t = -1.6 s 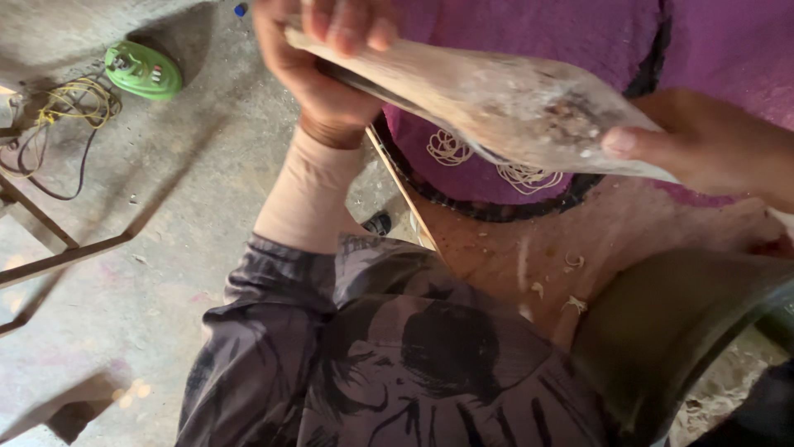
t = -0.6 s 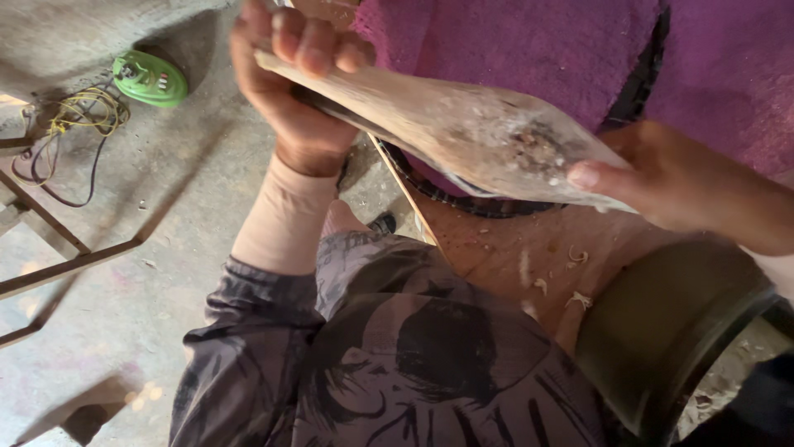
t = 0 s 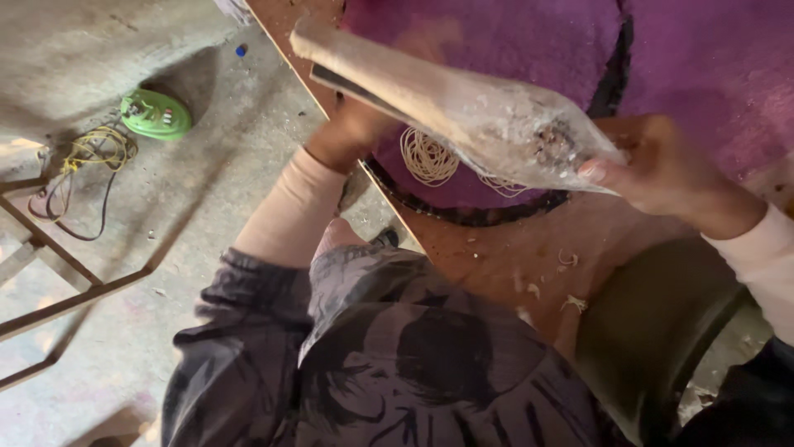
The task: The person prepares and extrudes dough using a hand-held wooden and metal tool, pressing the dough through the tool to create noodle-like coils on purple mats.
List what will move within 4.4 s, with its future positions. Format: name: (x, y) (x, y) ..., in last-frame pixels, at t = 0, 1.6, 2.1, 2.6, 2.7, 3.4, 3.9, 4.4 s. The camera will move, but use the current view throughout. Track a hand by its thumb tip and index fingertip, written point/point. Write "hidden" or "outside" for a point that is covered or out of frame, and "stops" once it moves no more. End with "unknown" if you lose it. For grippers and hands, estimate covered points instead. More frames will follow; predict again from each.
wooden press plunger with white peg: (490, 122) (425, 78) (445, 66) (428, 55) (419, 70) (463, 53) (476, 25) (488, 23)
winged wooden press barrel: (385, 109) (397, 120) (391, 107) (282, 51) (305, 79) (334, 41) (348, 1) outside
left hand: (422, 61)/(443, 58) outside/(228, 14) unknown
right hand: (585, 167)/(580, 154) (530, 97)/(533, 132) (557, 94)/(581, 133) (536, 98)/(565, 118) (535, 108)/(564, 131) (557, 94)/(573, 111) (541, 60)/(567, 83) (551, 52)/(572, 81)

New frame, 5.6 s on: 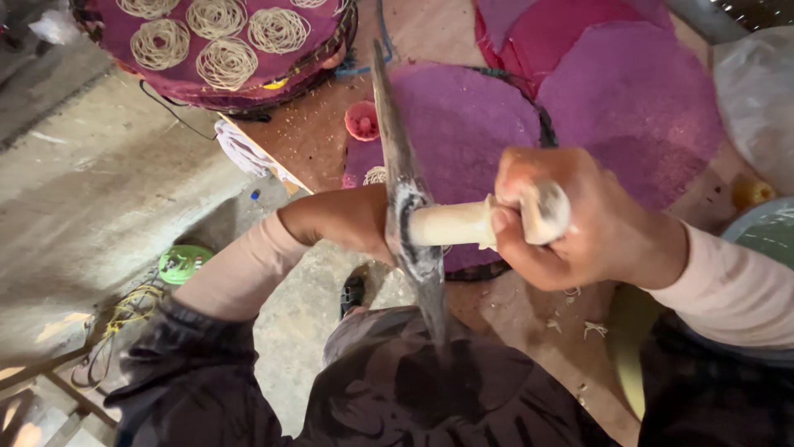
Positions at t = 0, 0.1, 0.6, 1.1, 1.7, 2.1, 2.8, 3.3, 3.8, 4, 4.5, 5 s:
wooden press plunger with white peg: (515, 217) (527, 220) (658, 101) (503, 85) (597, 116) (638, 116) (724, 164) (667, 132) (648, 72) (638, 68) (592, 75) (600, 85)
winged wooden press barrel: (409, 226) (413, 221) (472, 200) (391, 159) (510, 204) (541, 212) (666, 276) (622, 248) (630, 163) (626, 161) (590, 173) (585, 178)
long dark knife: hidden hidden (793, 423) outside outside outside outside outside (734, 345) (670, 309) (673, 340) (725, 394)
large scoop of dough: hidden hidden hidden hidden (678, 359) (668, 367) (706, 378) (655, 270) (632, 160) (619, 131) (585, 167) (585, 177)
left hand: (404, 269)/(431, 237) (411, 269)/(442, 234) (503, 222)/(513, 186) (548, 118)/(542, 80) (572, 124)/(559, 94) (603, 135)/(587, 108) (742, 241)/(723, 211) (692, 219)/(690, 178) (728, 175)/(715, 121) (730, 161)/(708, 109) (664, 158)/(642, 117) (637, 176)/(629, 147)
right hand: (500, 216)/(520, 209) (511, 215)/(531, 217) outside/(778, 91) (779, 313)/(782, 306) outside outside outside (702, 426)/(725, 400) (732, 373)/(716, 360) (672, 323)/(630, 320) (678, 366)/(690, 358) (704, 403)/(713, 396)

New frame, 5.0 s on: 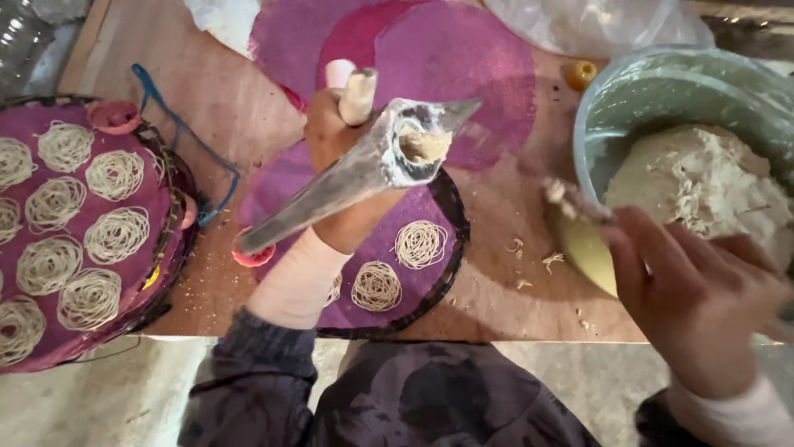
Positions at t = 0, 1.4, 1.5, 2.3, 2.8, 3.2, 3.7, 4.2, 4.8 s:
wooden press plunger with white peg: (352, 92) (495, 212) (515, 181) (412, 193) (388, 150) (338, 199) (340, 239) (325, 230) (324, 230)
winged wooden press barrel: (399, 149) (301, 111) (314, 172) (393, 255) (355, 202) (334, 243) (326, 283) (280, 285) (255, 288)
long dark knife: (595, 214) (687, 246) (687, 246) hidden hidden hidden hidden hidden hidden
large scoop of dough: (422, 144) (326, 170) (320, 172) hidden hidden hidden hidden hidden hidden
left hand: (429, 123)/(404, 112) (342, 145)/(338, 105) (366, 174)/(360, 143) (425, 264)/(412, 235) (350, 235)/(327, 183) (134, 303)/(168, 249) (160, 331)/(197, 334) (125, 313)/(175, 315) (124, 312)/(175, 308)
right hand: (592, 230)/(598, 221) (529, 178)/(476, 187) (531, 176)/(485, 180) (426, 259)/(424, 163) (443, 162)/(420, 201) (432, 167)/(425, 199) (410, 190)/(441, 191) (419, 183)/(434, 173) (406, 191)/(430, 172)

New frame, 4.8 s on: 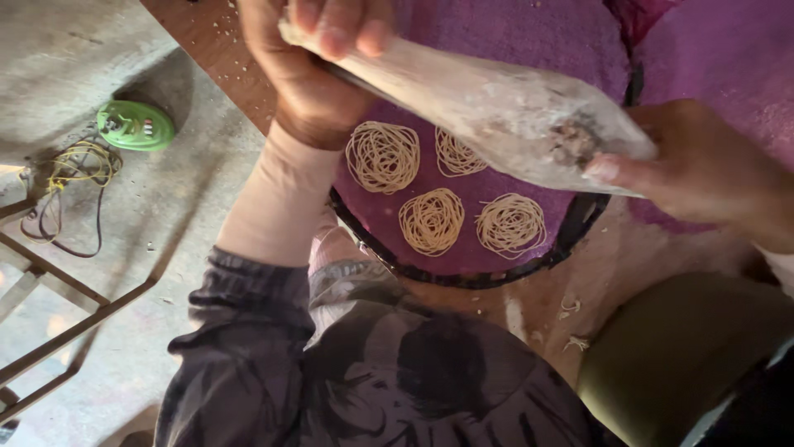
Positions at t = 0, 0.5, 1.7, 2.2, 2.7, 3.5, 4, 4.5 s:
wooden press plunger with white peg: (509, 118) (529, 128) (612, 87) (595, 117) (601, 124) (571, 109) (592, 113) (583, 125)
winged wooden press barrel: (378, 93) (392, 95) (539, 106) (552, 145) (554, 145) (496, 110) (504, 95) (472, 83)
left hand: outside/(303, 30) outside/(334, 38) (471, 83)/(468, 65) outside outside/(446, 22) outside outside/(437, 9) (554, 116)/(564, 105)
right hand: (598, 162)/(614, 159) (601, 177)/(617, 172) (668, 157)/(647, 163) (648, 157)/(640, 184) (665, 154)/(662, 181) (645, 158)/(664, 182) (645, 163)/(669, 169) (662, 176)/(657, 166)

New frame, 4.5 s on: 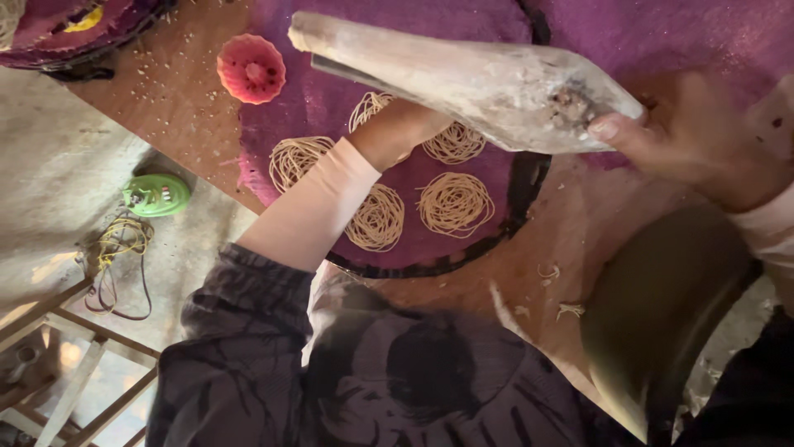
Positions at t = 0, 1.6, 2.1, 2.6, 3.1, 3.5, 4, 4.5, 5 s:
wooden press plunger with white peg: (509, 93) (131, 237) (135, 248) (194, 214) (463, 167) (523, 146) (631, 231) (541, 94) (353, 174)
winged wooden press barrel: (385, 87) hidden (251, 130) (298, 153) (375, 191) (410, 201) (407, 188) (348, 228) (322, 283)
left hand: (484, 90)/(496, 74) (172, 184)/(161, 170) (123, 195)/(111, 184) (223, 174)/(203, 157) (393, 131)/(393, 111) (400, 213)/(414, 187) (410, 232)/(430, 192) (422, 177)/(424, 109) (339, 207)/(372, 177)
right hand: (597, 126)/(602, 111) (521, 134)/(509, 111) (512, 157)/(498, 132) (562, 118)/(551, 87) outside (481, 173)/(502, 91) (608, 204)/(683, 157) (624, 123)/(654, 89) (469, 159)/(455, 124)

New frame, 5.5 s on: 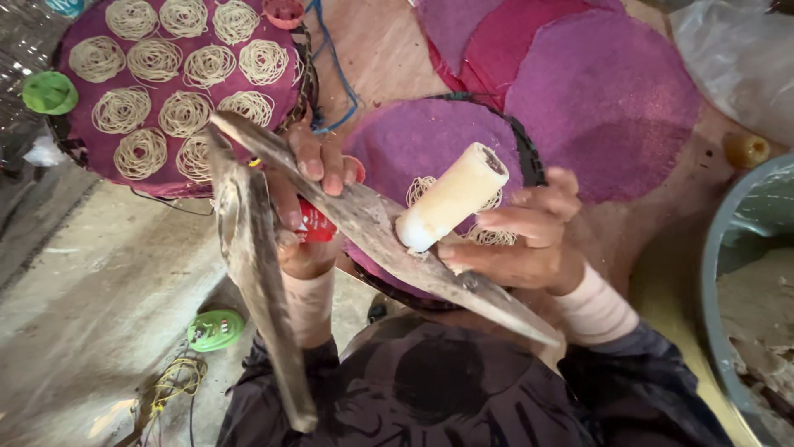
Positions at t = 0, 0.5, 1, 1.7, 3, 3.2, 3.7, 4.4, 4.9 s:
wooden press plunger with white peg: (409, 242) (406, 254) (403, 119) (419, 113) (539, 87) (598, 99) (691, 109) (643, 79) (534, 252)
winged wooden press barrel: (254, 248) (262, 226) (422, 207) (430, 217) (512, 212) (582, 212) (708, 242) (521, 120) (416, 141)
long dark knife: (763, 385) (763, 385) (763, 385) (763, 385) outside outside outside outside outside
small scoop of dough: hidden hidden hidden hidden (678, 272) (702, 266) (732, 245) (523, 116) hidden
left hand: (272, 238)/(293, 229) (286, 198)/(304, 224) (421, 180)/(410, 162) (469, 156)/(443, 132) (526, 118)/(492, 100) (582, 133)/(549, 107) (762, 189)/(741, 166) (575, 110)/(549, 78) (478, 127)/(459, 91)
right hand: (446, 252)/(449, 257) (447, 259)/(417, 225) (633, 133)/(651, 108) (758, 259)/(784, 236) (756, 344)/(757, 348) (780, 354)/(770, 353) outside outside (604, 233)/(494, 215)

